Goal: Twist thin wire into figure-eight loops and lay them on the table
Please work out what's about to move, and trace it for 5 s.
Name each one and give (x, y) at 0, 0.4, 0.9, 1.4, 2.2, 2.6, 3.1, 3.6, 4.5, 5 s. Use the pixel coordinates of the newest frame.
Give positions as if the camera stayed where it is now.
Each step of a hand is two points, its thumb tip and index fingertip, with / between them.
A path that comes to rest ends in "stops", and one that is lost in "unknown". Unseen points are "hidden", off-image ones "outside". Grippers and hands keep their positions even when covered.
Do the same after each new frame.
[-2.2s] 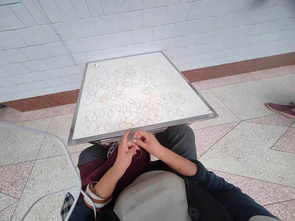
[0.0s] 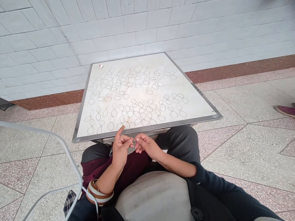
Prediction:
left hand: (132, 138)/(124, 127) (131, 138)/(122, 127) (135, 141)/(124, 127) (136, 142)/(126, 128) (138, 142)/(129, 128) (133, 139)/(128, 130) stops

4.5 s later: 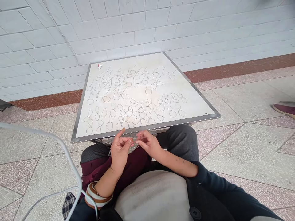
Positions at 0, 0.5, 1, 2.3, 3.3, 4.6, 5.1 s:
thin wire loop (first): (135, 144) (134, 142) (134, 143) (130, 139) (188, 102) (189, 94) (187, 97)
right hand: (136, 142)/(136, 138) (138, 141)/(132, 142) (137, 141)/(136, 143) (139, 146)/(132, 146) (188, 102)/(186, 102) (191, 96)/(190, 96) (201, 103)/(197, 102)

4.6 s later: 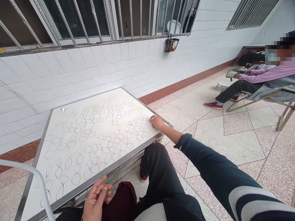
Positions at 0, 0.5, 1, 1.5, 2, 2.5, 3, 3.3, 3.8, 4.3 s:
thin wire loop (second): (92, 133) (92, 133) (92, 133) (92, 133) (92, 133) (92, 133) (93, 136) (94, 133) (93, 130) (89, 187)
left hand: (107, 186)/(103, 177) (104, 188)/(100, 178) (106, 189)/(109, 182) (120, 200)/(125, 189) (128, 193)/(133, 186) (120, 189)/(126, 181) (114, 186)/(120, 178) (113, 186)/(119, 179) (104, 181)/(109, 175) (85, 187)/(85, 178)
right hand: (150, 120)/(150, 119) (157, 125)/(155, 124) (138, 183)/(135, 185) (136, 186)/(135, 189) (117, 149)/(115, 149) (99, 135)/(98, 137) (97, 139)/(97, 140) (98, 135)/(97, 136) (96, 129)/(95, 129) (101, 191)/(96, 197)

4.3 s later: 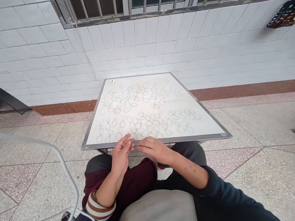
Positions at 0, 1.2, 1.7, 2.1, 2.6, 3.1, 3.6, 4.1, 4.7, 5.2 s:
thin wire loop (second): (135, 142) (141, 149) (141, 148) (142, 147) (143, 148) (144, 156) (146, 158) (146, 159) (147, 162) (148, 163)
left hand: (131, 141)/(129, 135) (137, 147)/(134, 137) (138, 147)/(134, 138) (138, 148)/(132, 137) (139, 148)/(134, 137) (145, 153)/(137, 137) (149, 154)/(138, 137) (148, 155)/(141, 139) (149, 157)/(143, 141) (152, 158)/(145, 143)
right hand: (142, 150)/(137, 151) (143, 148)/(143, 150) (143, 148)/(144, 150) (147, 145)/(144, 142) (154, 141)/(149, 141) (152, 146)/(141, 139) (153, 148)/(144, 148) (152, 149)/(146, 151) (151, 152)/(147, 155) (150, 153)/(144, 154)

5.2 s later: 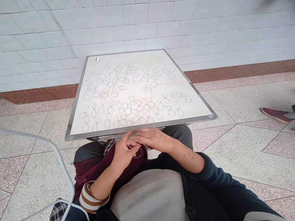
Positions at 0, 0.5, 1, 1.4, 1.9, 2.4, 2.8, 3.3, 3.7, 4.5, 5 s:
thin wire loop (second): (137, 151) (136, 150) (135, 149) (135, 148) (137, 149) (136, 150) (138, 152) (138, 152) (138, 150) (135, 144) (136, 144)
left hand: (141, 145)/(134, 130) (139, 144)/(132, 129) (137, 143)/(130, 128) (136, 143)/(130, 128) (139, 144)/(133, 129) (139, 146)/(132, 129) (140, 147)/(131, 129) (139, 146)/(132, 130) (140, 145)/(132, 130) (133, 139)/(125, 127) (135, 141)/(126, 127)
right hand: (138, 141)/(132, 143) (137, 140)/(131, 139) (136, 138)/(130, 137) (136, 140)/(130, 139) (138, 136)/(135, 137) (135, 139)/(134, 141) (135, 140)/(134, 142) (133, 143)/(132, 144) (135, 139)/(134, 141) (135, 142)/(136, 142) (136, 141)/(137, 142)

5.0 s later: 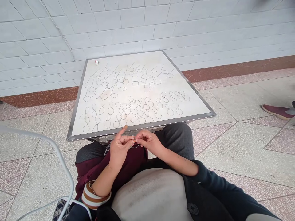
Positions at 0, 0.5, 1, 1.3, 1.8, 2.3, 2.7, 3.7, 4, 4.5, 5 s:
thin wire loop (second): (136, 143) (134, 143) (132, 142) (132, 143) (131, 143) (133, 142) (134, 141) (132, 136) (132, 137) (127, 135) (131, 131)
left hand: (135, 140)/(126, 127) (133, 139)/(127, 127) (130, 137)/(125, 128) (130, 137)/(125, 127) (130, 138)/(126, 127) (132, 137)/(127, 127) (133, 136)/(127, 127) (129, 135)/(126, 125) stops
right hand: (135, 140)/(137, 141) (135, 140)/(135, 142) (134, 140)/(133, 142) (135, 141)/(132, 140) (135, 142)/(132, 145) (136, 139)/(133, 140) (136, 138)/(134, 140) (137, 137)/(136, 138) (137, 137)/(135, 138) (131, 149)/(130, 137) (139, 133)/(134, 130)

